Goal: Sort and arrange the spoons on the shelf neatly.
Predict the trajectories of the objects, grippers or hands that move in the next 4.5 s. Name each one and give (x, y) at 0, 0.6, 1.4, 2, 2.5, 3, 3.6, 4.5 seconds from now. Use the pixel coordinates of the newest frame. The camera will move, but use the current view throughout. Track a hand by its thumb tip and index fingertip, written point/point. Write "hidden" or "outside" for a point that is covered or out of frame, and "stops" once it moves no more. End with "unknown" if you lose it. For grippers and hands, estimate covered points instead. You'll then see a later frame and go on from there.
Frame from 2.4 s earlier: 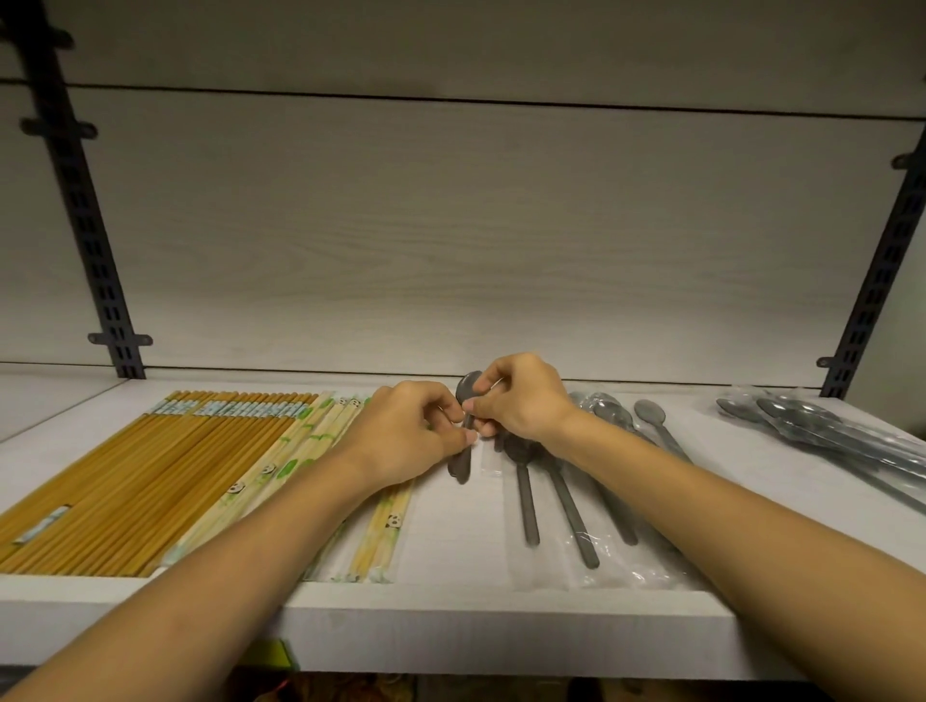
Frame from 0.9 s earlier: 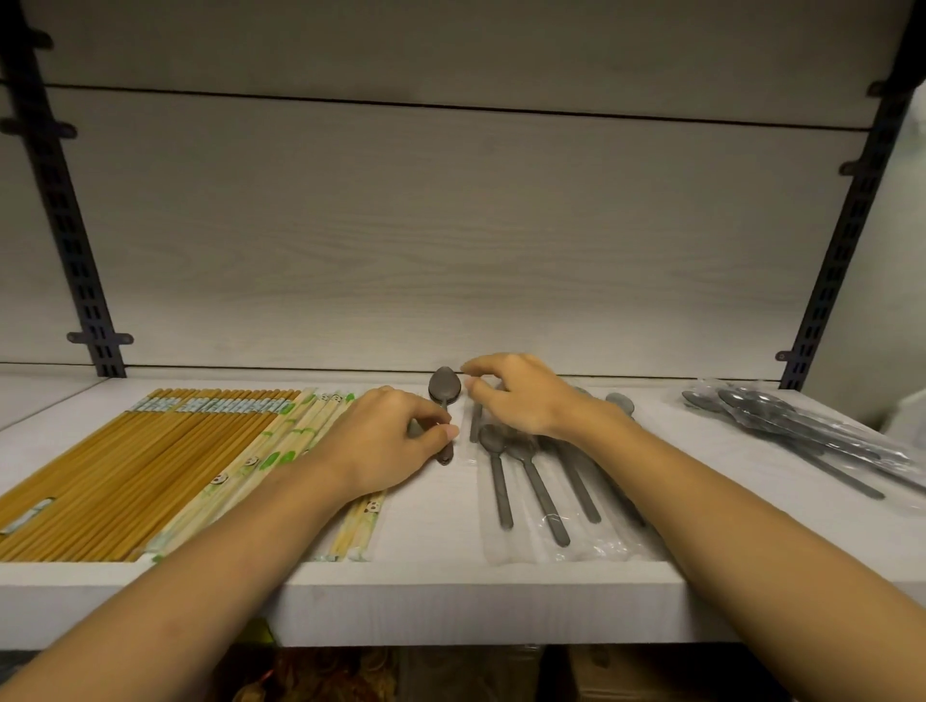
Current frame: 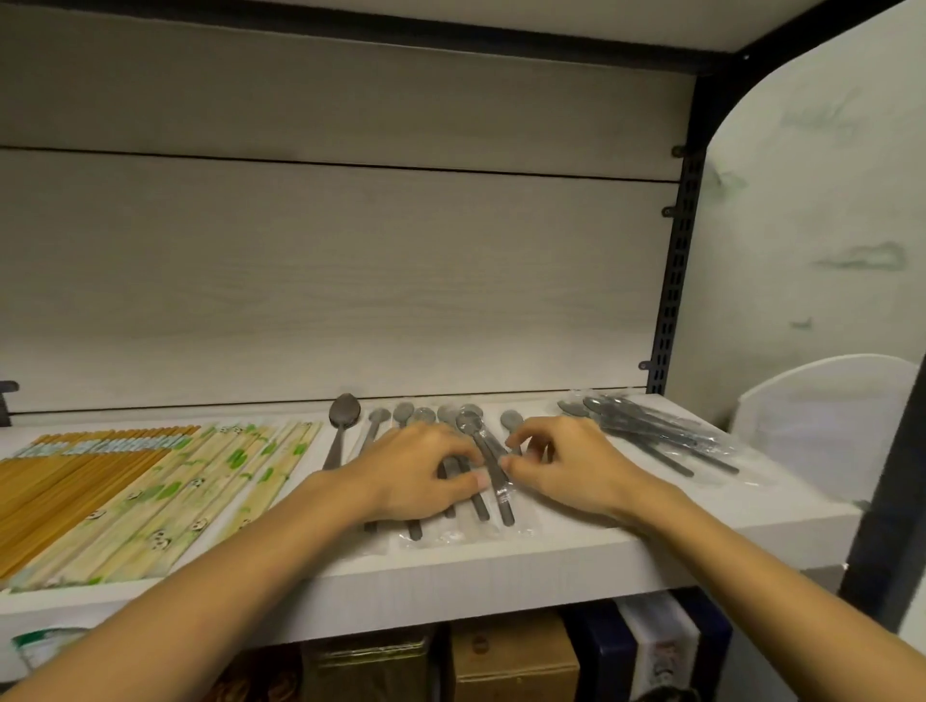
small wrapped gray spoon: (491, 462) (557, 437) (570, 441) (543, 471) (537, 489) stops
small wrapped gray spoon: hidden hidden hidden hidden hidden hidden (680, 385) (625, 390)
small wrapped gray spoon: hidden hidden hidden hidden hidden hidden (647, 442) (555, 413)
left hand: (492, 475)/(485, 466) (511, 458)/(507, 452) (520, 432)/(501, 456) (528, 456)/(519, 437) (538, 467)/(525, 452) (558, 443)/(535, 435) (612, 429)/(615, 406) (509, 387)/(517, 385)
right hand: (501, 455)/(506, 456) (590, 441)/(583, 451) (587, 450)/(575, 446) (554, 480)/(545, 467) (556, 475)/(541, 457) (648, 430)/(645, 433) (693, 391)/(697, 408) (641, 397)/(639, 406)

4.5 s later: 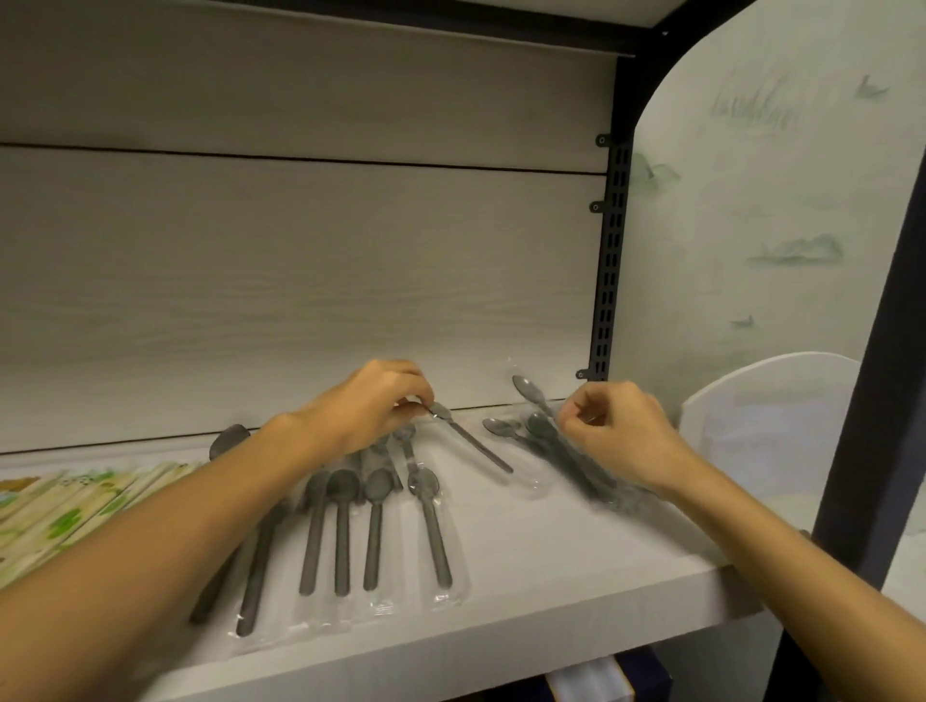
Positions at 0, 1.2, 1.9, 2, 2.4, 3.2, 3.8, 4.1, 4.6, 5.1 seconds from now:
small wrapped gray spoon: (547, 410) (481, 489) (461, 522) stops
small wrapped gray spoon: (472, 439) (428, 454) (430, 452) (428, 451) (423, 447) (413, 439) stops
small wrapped gray spoon: hidden hidden hidden hidden (586, 425) (615, 404) (519, 461) (522, 485) (493, 499) (489, 517)
small wrapped gray spoon: hidden hidden hidden hidden hidden (588, 472) (465, 440) (476, 453) (448, 448) (443, 441)
left hand: (421, 410)/(431, 406) (409, 440)/(434, 436) (426, 438)/(444, 434) (438, 442)/(454, 438) (491, 441)/(509, 429) (582, 457)/(577, 450) (465, 441)/(465, 418) (464, 448)/(468, 447) (446, 432)/(450, 447) (478, 434)/(455, 465)
right hand: (564, 417)/(561, 428) (491, 493)/(495, 509) (506, 476)/(507, 476) (557, 458)/(567, 458) (611, 439)/(612, 460) (634, 420)/(632, 433) (542, 468)/(541, 482) (537, 483)/(540, 499) (503, 506)/(507, 503) (539, 458)/(543, 470)

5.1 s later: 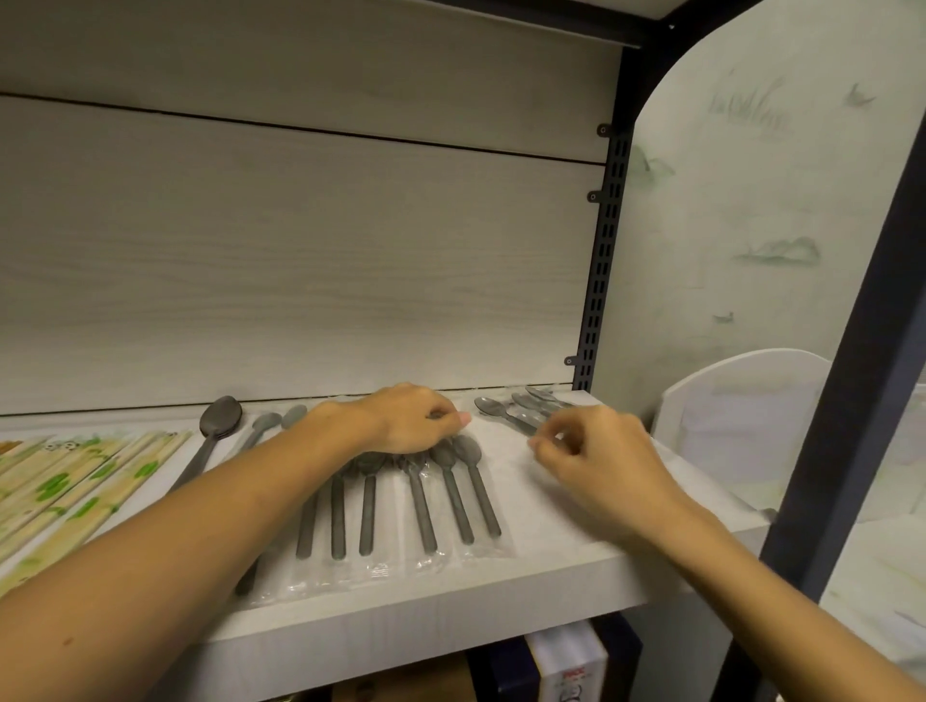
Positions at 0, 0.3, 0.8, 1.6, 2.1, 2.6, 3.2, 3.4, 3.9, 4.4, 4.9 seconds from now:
small wrapped gray spoon: hidden hidden (569, 369) (555, 388) (542, 397) (538, 403) (495, 472) (501, 478) stops
small wrapped gray spoon: hidden hidden (562, 453) (529, 445) (482, 418) (483, 439) hidden hidden hidden hidden hidden
small wrapped gray spoon: hidden hidden hidden hidden (498, 396) (498, 396) (498, 396) (498, 396) (498, 396) (526, 392) (500, 371)
small wrapped gray spoon: hidden hidden hidden hidden hidden hidden hidden hidden (557, 403) (578, 389) (565, 397)
left hand: (471, 413)/(447, 442) (474, 409)/(457, 429) (567, 438)/(556, 430) (534, 442)/(523, 450) (479, 405)/(478, 415) (496, 429)/(480, 432) (461, 404)/(456, 411) (481, 409)/(475, 413) (480, 394)/(481, 398) (505, 398)/(507, 394) (471, 364)/(484, 369)
right hand: (531, 436)/(534, 448) (535, 429)/(541, 435) (587, 381)/(580, 392) (577, 398)/(577, 414) (566, 404)/(564, 421) (564, 411)/(564, 428) (497, 461)/(522, 480) (575, 414)/(580, 428) (590, 416)/(584, 430) (606, 400)/(597, 411) (591, 406)/(588, 426)

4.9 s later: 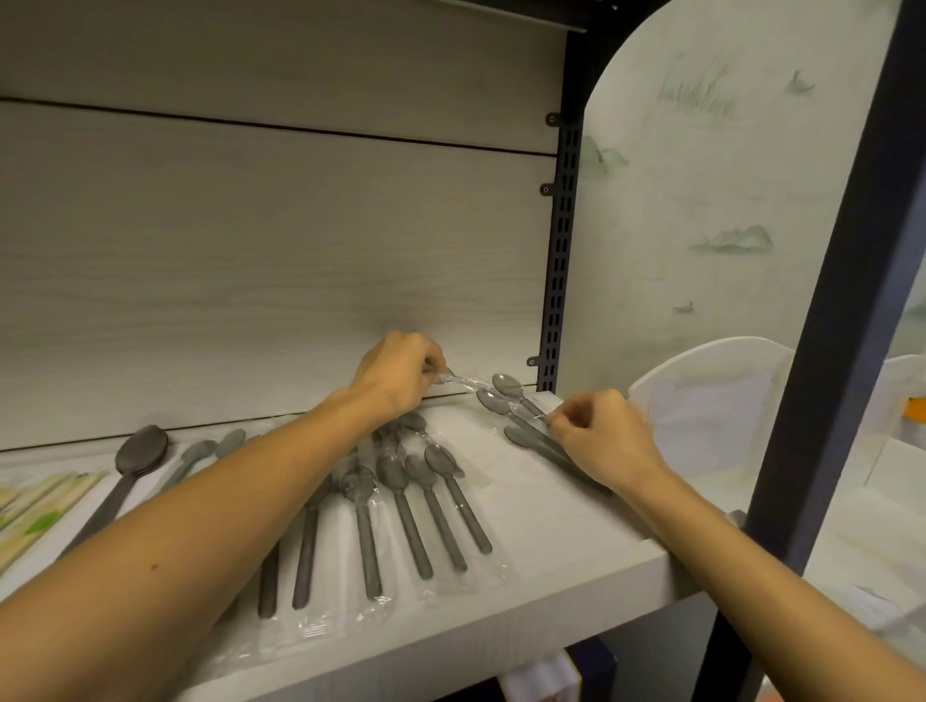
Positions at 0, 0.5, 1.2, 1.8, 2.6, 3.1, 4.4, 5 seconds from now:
small wrapped gray spoon: (457, 379) (452, 384) (433, 386) (520, 416) (501, 478) (515, 487) (496, 500) (496, 500)
small wrapped gray spoon: (527, 404) (537, 429) hidden hidden (544, 438) (544, 438) (576, 398) (525, 462)
small wrapped gray spoon: hidden hidden hidden hidden hidden (558, 452) (571, 472) (472, 438)
left hand: (428, 372)/(441, 377) (418, 387)/(423, 384) (385, 388)/(386, 384) (414, 404)/(421, 386) (445, 438)/(458, 433) (451, 432)/(469, 431) (555, 462)/(559, 456) (457, 414)/(461, 416)
right hand: (554, 412)/(551, 433) (554, 430)/(548, 443) (507, 366)/(499, 395) (557, 416)/(553, 423) (497, 501)/(503, 516) (532, 519)/(534, 530) (614, 419)/(607, 436) (570, 476)/(570, 497)

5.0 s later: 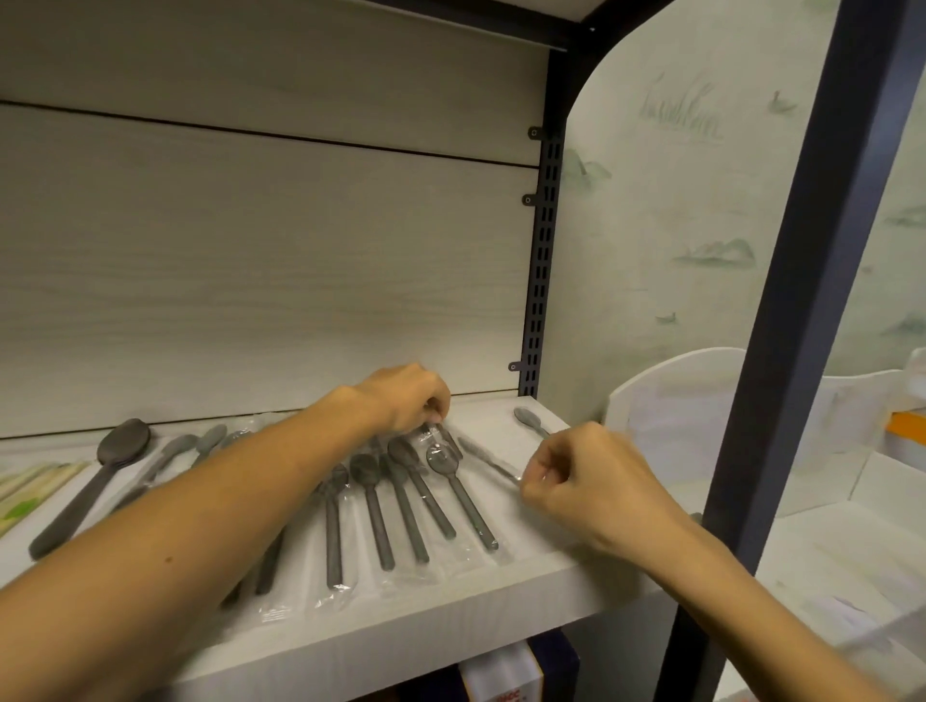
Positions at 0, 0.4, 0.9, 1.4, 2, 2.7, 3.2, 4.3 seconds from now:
small wrapped gray spoon: (493, 462) (485, 475) (497, 490) (497, 490) (497, 490) hidden hidden hidden
small wrapped gray spoon: (538, 427) (538, 427) (546, 435) (475, 420) (465, 426) (451, 434) stops
left hand: (435, 415)/(440, 417) (433, 410)/(444, 416) (401, 395)/(411, 402) (241, 406)/(249, 408) (97, 473)/(120, 473) (143, 486)/(161, 501) (157, 523)/(196, 490) (214, 538)/(256, 472)
right hand: (534, 475)/(533, 495) (486, 497)/(480, 487) (557, 445)/(564, 437) (488, 422)/(479, 429) (389, 402)/(385, 395) (257, 463)/(266, 431) (253, 517)/(252, 460) (249, 488)/(244, 454)

